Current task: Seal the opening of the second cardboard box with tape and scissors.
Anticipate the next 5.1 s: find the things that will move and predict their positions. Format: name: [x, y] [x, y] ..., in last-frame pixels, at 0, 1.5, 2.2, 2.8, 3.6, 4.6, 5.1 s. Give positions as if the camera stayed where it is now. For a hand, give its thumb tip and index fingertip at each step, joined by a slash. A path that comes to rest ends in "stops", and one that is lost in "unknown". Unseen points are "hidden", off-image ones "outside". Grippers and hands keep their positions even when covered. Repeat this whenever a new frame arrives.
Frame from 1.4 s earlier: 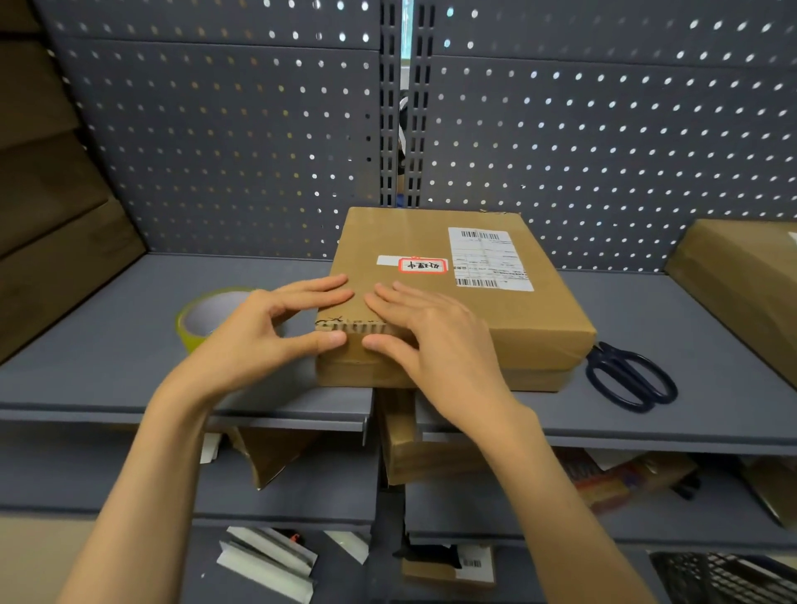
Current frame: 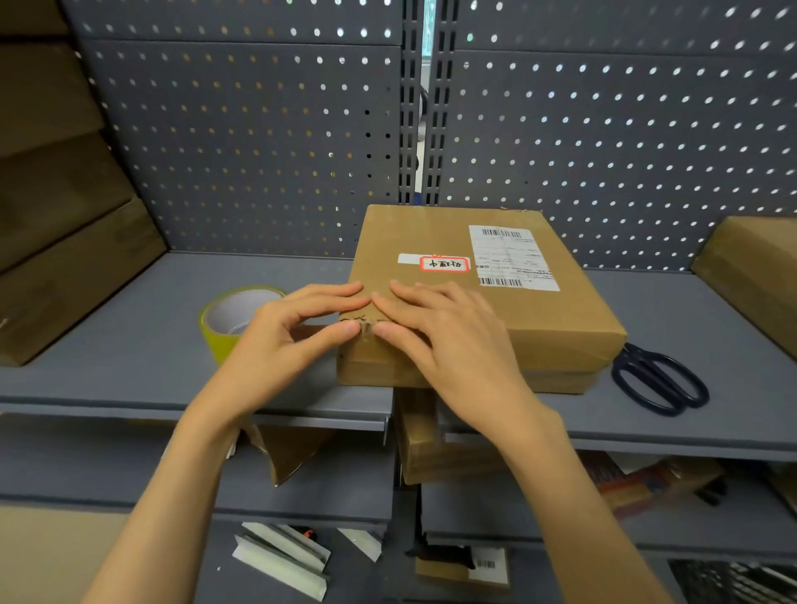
yellow packing tape roll: [242, 319] [249, 321] [253, 313] [280, 365] [284, 354] [290, 361] [272, 387]
left hand: [362, 328]/[373, 298] [291, 326]/[269, 307] [312, 295]/[311, 293] [341, 323]/[345, 324] [347, 320]/[332, 342] [350, 339]/[329, 352] [317, 354]/[309, 372]
right hand: [376, 317]/[368, 289] [384, 294]/[384, 301] [315, 239]/[290, 212] [326, 291]/[297, 267] [316, 293]/[309, 270] [312, 304]/[307, 305] [292, 302]/[286, 299]

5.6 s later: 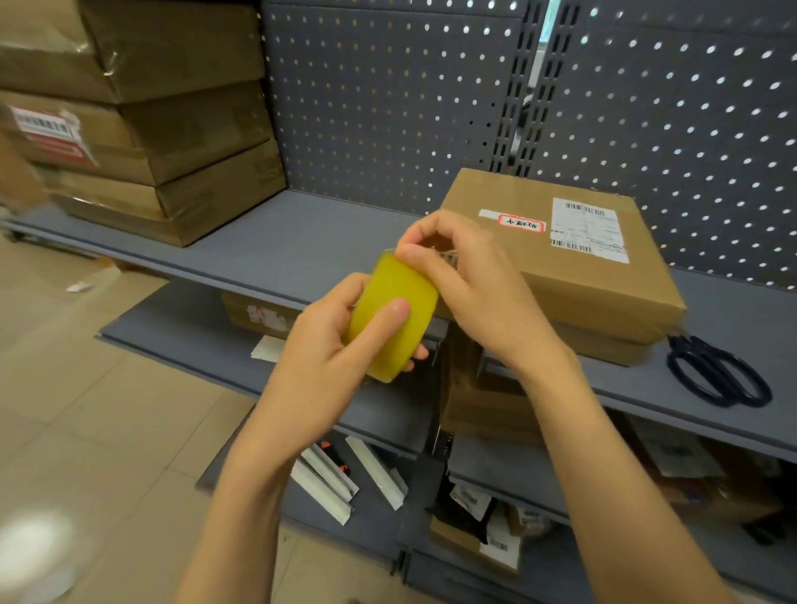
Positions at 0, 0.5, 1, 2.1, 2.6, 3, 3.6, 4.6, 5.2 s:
yellow packing tape roll: [391, 315] [423, 323] [444, 328] [412, 337] [419, 329] [422, 320] [429, 322] [431, 317] [423, 320]
left hand: [405, 301]/[414, 298] [439, 289]/[450, 298] [457, 329]/[473, 310] [435, 280]/[447, 312] [434, 272]/[456, 308] [438, 261]/[455, 293] [437, 257]/[460, 284] [442, 257]/[459, 274] [440, 261]/[451, 278]
right hand: [401, 243]/[397, 247] [448, 256]/[451, 223] [460, 256]/[457, 245] [434, 212]/[431, 209] [436, 214]/[433, 213] [437, 213]/[433, 212] [435, 209]/[431, 205] [438, 213]/[434, 211] [431, 217]/[439, 213]

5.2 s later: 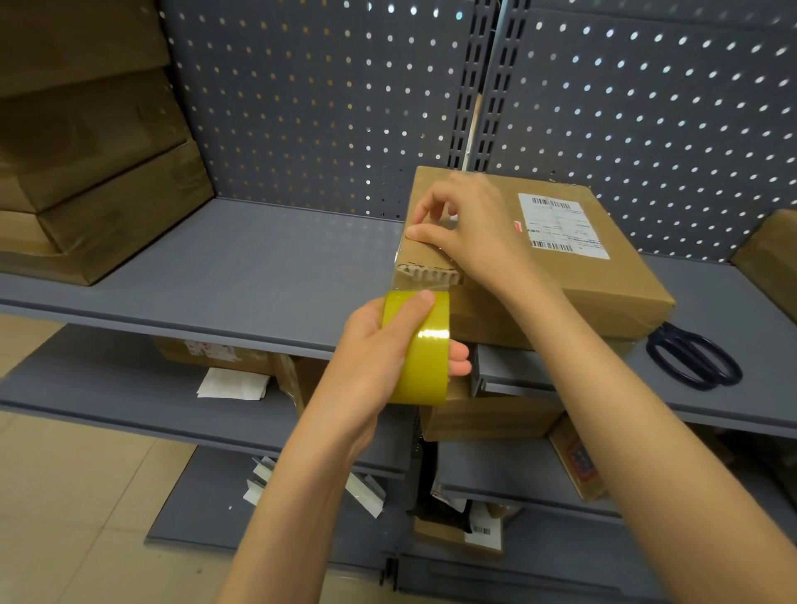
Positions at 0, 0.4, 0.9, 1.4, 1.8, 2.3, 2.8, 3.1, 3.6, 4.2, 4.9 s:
yellow packing tape roll: [415, 347] [420, 352] [418, 353] [422, 353] [425, 353] [421, 353] [415, 350] [407, 351] [412, 398] [405, 398] [406, 416]
left hand: [435, 284]/[447, 301] [434, 296]/[438, 305] [433, 309]/[410, 292] [432, 310]/[414, 286] [438, 313]/[423, 277] [436, 313]/[423, 273] [432, 305]/[414, 286] [424, 314]/[387, 277] [437, 348]/[405, 305] [426, 354]/[377, 306] [429, 369]/[396, 325]
right hand: [404, 227]/[413, 222] [408, 219]/[420, 244] [413, 215]/[415, 239] [413, 233]/[411, 238] [415, 229]/[412, 235] [403, 259]/[403, 237] [396, 283]/[401, 241] [397, 278]/[403, 242] [399, 279]/[404, 240] stops

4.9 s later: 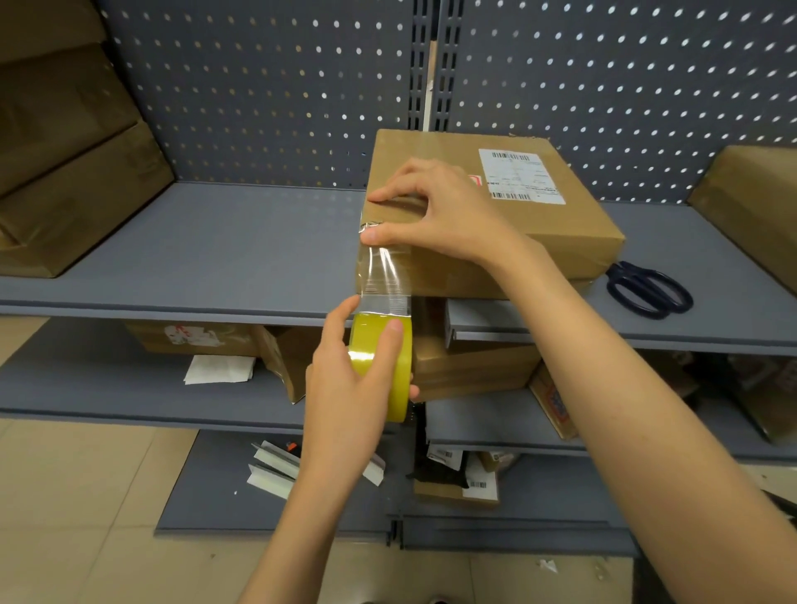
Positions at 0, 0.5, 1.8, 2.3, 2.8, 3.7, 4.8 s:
dark blue scissors: [639, 283] [639, 283] [654, 210] [520, 260] [523, 298] [466, 298] [456, 264]
left hand: [397, 320]/[364, 283] [397, 313]/[377, 286] [391, 308]/[371, 275] [388, 307]/[375, 274] [386, 305]/[375, 266] [383, 301]/[379, 267] [377, 307]/[377, 276]
right hand: [361, 233]/[366, 195] [387, 197]/[384, 194] [657, 216]/[675, 222] [503, 289]/[534, 270] [511, 332]/[534, 304] [452, 318]/[471, 306] [442, 297]/[462, 282]

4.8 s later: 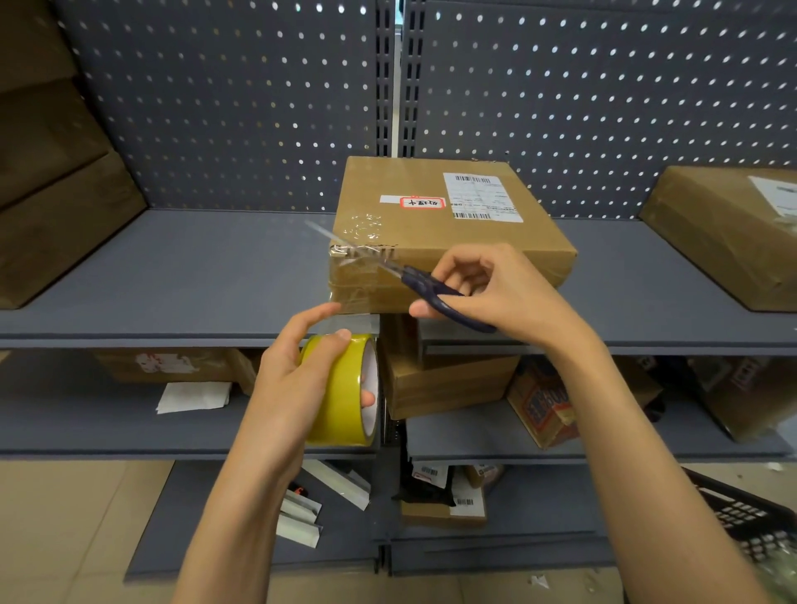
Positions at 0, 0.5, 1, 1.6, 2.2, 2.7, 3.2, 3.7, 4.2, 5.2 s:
yellow packing tape roll: [340, 390] [403, 386] [439, 388] [445, 359] [402, 355] [395, 340] [398, 341] [383, 371] [399, 363] [383, 331]
dark blue scissors: [420, 281] [613, 228] [591, 294] [598, 300] stops
left hand: [347, 325]/[346, 295] [416, 320]/[417, 288] [458, 326]/[448, 291] [474, 319]/[455, 263] [427, 325]/[401, 258] [413, 318]/[394, 264] [426, 322]/[395, 254] [398, 320]/[399, 334] [417, 317]/[428, 316] [401, 268]/[414, 280]
right hand: [408, 313]/[427, 298] [605, 236]/[621, 236] [595, 299]/[611, 299] [460, 262]/[446, 297] [411, 294]/[394, 290] [403, 272]/[407, 254] [395, 280]/[386, 280] [392, 264]/[389, 275] [396, 195]/[393, 203] [369, 200]/[368, 206]

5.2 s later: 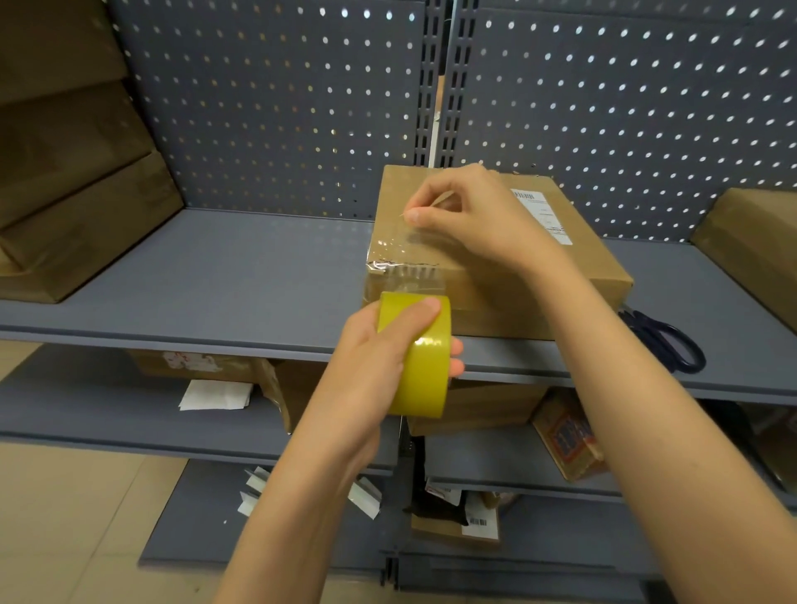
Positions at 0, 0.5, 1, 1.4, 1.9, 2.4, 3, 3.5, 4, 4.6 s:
yellow packing tape roll: [415, 355] [408, 359] [408, 385] [404, 405] [402, 411] [399, 410] stops
left hand: [441, 294]/[453, 307] [429, 299]/[442, 310] [426, 335]/[436, 341] [426, 351]/[416, 363] [430, 364]/[399, 315] [425, 363]/[395, 313] [417, 357]/[403, 312] [415, 350]/[409, 312] [415, 350]/[402, 311] [415, 354]/[391, 312]
right hand: [407, 214]/[405, 221] [412, 198]/[395, 195] [383, 257]/[378, 221] [384, 261]/[380, 221] [382, 259]/[381, 220] [379, 258]/[380, 220] [380, 258]/[379, 219] [379, 259]/[378, 220] [376, 259]/[380, 217] [654, 253]/[637, 247]

